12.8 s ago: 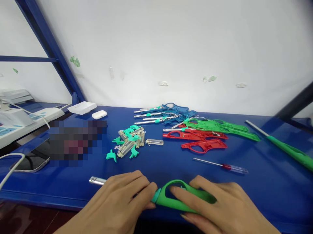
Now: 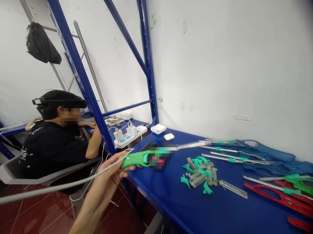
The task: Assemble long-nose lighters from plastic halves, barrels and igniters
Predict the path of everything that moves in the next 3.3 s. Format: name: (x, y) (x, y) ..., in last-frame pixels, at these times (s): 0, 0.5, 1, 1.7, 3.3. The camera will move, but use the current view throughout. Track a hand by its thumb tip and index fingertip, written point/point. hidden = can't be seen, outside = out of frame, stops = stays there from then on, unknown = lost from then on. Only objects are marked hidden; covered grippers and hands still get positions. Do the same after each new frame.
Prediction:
green long-nose lighter: (148, 158) (195, 175) (289, 202) outside outside
left hand: (128, 163)/(128, 155) (194, 219)/(195, 190) outside/(287, 231) outside unknown

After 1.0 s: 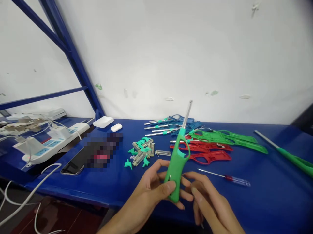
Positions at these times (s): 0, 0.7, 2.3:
green long-nose lighter: (179, 153) (195, 166) (200, 168)
left hand: (181, 182)/(179, 171) (192, 221)/(193, 181) (238, 232)/(196, 160)
right hand: (194, 189)/(183, 176) (205, 186)/(197, 166) (218, 180)/(200, 167)

